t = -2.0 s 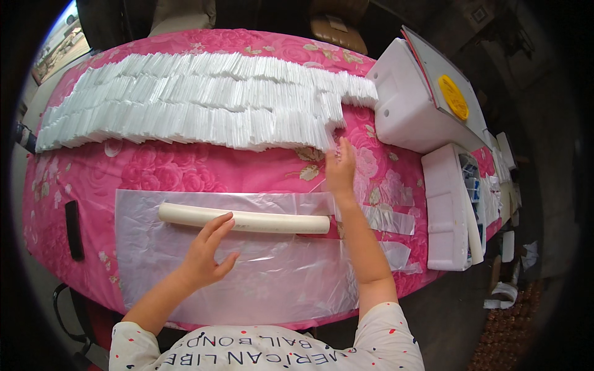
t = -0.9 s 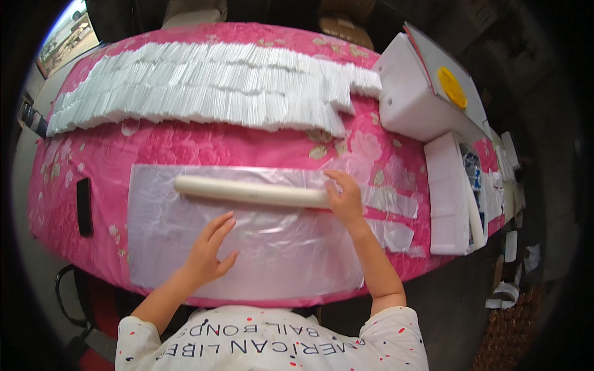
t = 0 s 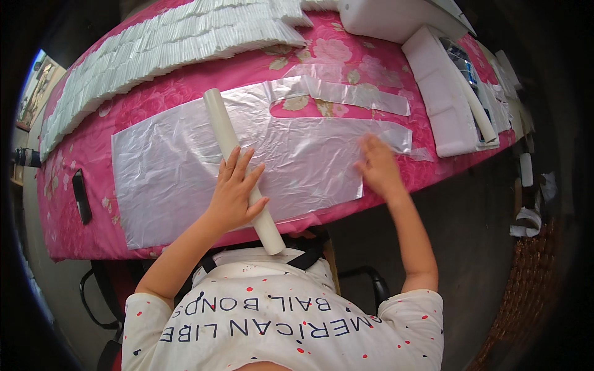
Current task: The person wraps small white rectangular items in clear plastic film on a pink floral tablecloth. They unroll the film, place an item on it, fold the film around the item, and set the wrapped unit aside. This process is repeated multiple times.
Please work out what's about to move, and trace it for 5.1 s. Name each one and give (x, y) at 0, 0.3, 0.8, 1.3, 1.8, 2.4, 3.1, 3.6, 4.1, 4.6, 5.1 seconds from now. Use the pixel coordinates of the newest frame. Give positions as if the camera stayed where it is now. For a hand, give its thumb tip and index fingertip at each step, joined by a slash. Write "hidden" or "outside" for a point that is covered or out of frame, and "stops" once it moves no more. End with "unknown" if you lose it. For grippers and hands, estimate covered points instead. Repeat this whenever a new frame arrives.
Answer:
white plastic pipe: (241, 173) (245, 172) (267, 172) (271, 172) (275, 171) (274, 170) (274, 170) (269, 173) (269, 169) stops
translucent plastic bag: (255, 162) (260, 161) (265, 164) (266, 160) (266, 160) (236, 165) (220, 169) (205, 171) (194, 169) (201, 165) (203, 167)
left hand: (263, 200)/(260, 168) (272, 202)/(268, 164) (290, 213)/(294, 183) (295, 211)/(298, 185) (301, 208)/(307, 180) (305, 185)/(304, 184) (196, 182)/(201, 184) (147, 180)/(144, 165) (263, 180)/(257, 152) stops
right hand: (358, 166)/(364, 142) (390, 159)/(394, 146) (390, 144)/(396, 130) (404, 143)/(408, 139) (404, 151)/(410, 152) (315, 194)/(324, 181) (428, 132)/(434, 127) (279, 240)/(292, 234) (278, 230)/(295, 229) (272, 93)/(270, 106) (420, 62)/(411, 55)

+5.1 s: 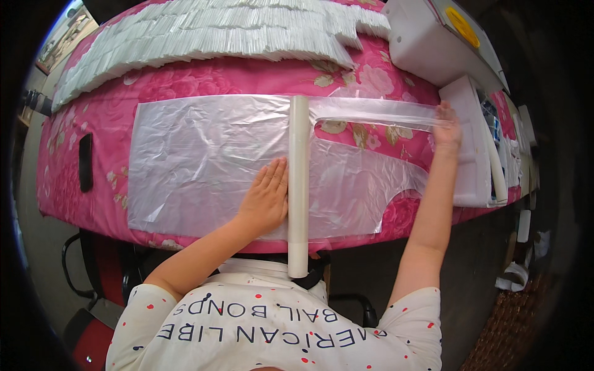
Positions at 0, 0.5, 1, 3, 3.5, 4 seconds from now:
white plastic pipe: (298, 185) (298, 185) (298, 185) (148, 176) (190, 146) (203, 209)
translucent plastic bag: (221, 165) (211, 174) (212, 161) (155, 164) (200, 133) (210, 196)
left hand: (285, 196)/(285, 166) (287, 193)/(287, 166) (287, 192)/(284, 161) (169, 247)/(152, 225) (175, 228)/(180, 204) (175, 250)/(203, 261)
right hand: (452, 109)/(446, 100) (198, 126)/(192, 103) (147, 201)/(145, 158) (136, 166)/(147, 135) (160, 139)/(180, 127) (232, 119)/(245, 111)

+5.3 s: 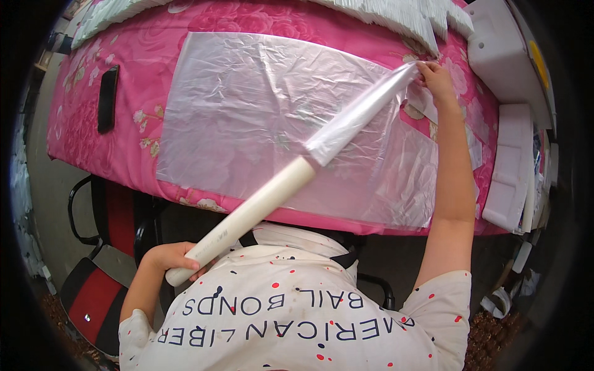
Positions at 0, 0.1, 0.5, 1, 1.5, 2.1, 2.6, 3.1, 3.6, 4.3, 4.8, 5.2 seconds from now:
white plastic pipe: (245, 219) (246, 238) (294, 170) (319, 156) (317, 158) (338, 157) (344, 66) stops
translucent plastic bag: (360, 113) (362, 112) (317, 123) (313, 122) (307, 121) (310, 130) (306, 139) (309, 149) (314, 123) (315, 124) (315, 127) (311, 145)
left hand: (201, 267)/(213, 261) (200, 276)/(207, 262) (247, 182)/(255, 152) (287, 228)/(309, 188) (293, 234)/(313, 192) (287, 223)/(307, 189) (280, 217)/(302, 200) (274, 218)/(297, 200) (290, 168)/(297, 146) (300, 162)/(311, 131) (293, 168)/(309, 151) (292, 179)/(300, 144)
right hand: (415, 61)/(411, 65) (418, 65)/(415, 69) (363, 56)/(361, 59) (349, 55)/(351, 54) (314, 163)/(312, 132) (342, 167)/(338, 142) (337, 73)/(333, 49) (312, 187)/(302, 168) (323, 158)/(322, 157) (331, 147)/(328, 126) (332, 153)/(321, 138) (325, 167)/(323, 161)

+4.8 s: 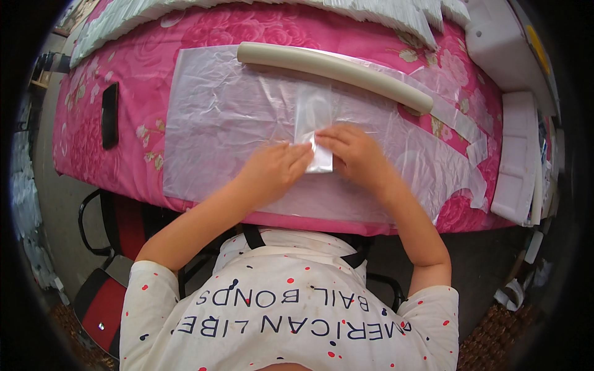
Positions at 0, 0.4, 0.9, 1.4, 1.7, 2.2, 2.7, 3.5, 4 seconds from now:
translucent plastic bag: (314, 132) (312, 149) (315, 141) (314, 139) (312, 145) (163, 135) (167, 153) (284, 180) (169, 103)
left hand: (294, 174)/(310, 156) (294, 185)/(300, 150) (307, 157)/(303, 111) (332, 176)/(318, 117) (325, 185)/(314, 126) (173, 151)/(153, 110) (176, 175)/(158, 128) (278, 181)/(288, 168) (162, 109)/(167, 103)
right hand: (333, 157)/(321, 142) (327, 171)/(324, 165) (321, 143)/(329, 159) (329, 145)/(336, 149) (337, 160)/(353, 131) (340, 165)/(357, 133) unknown

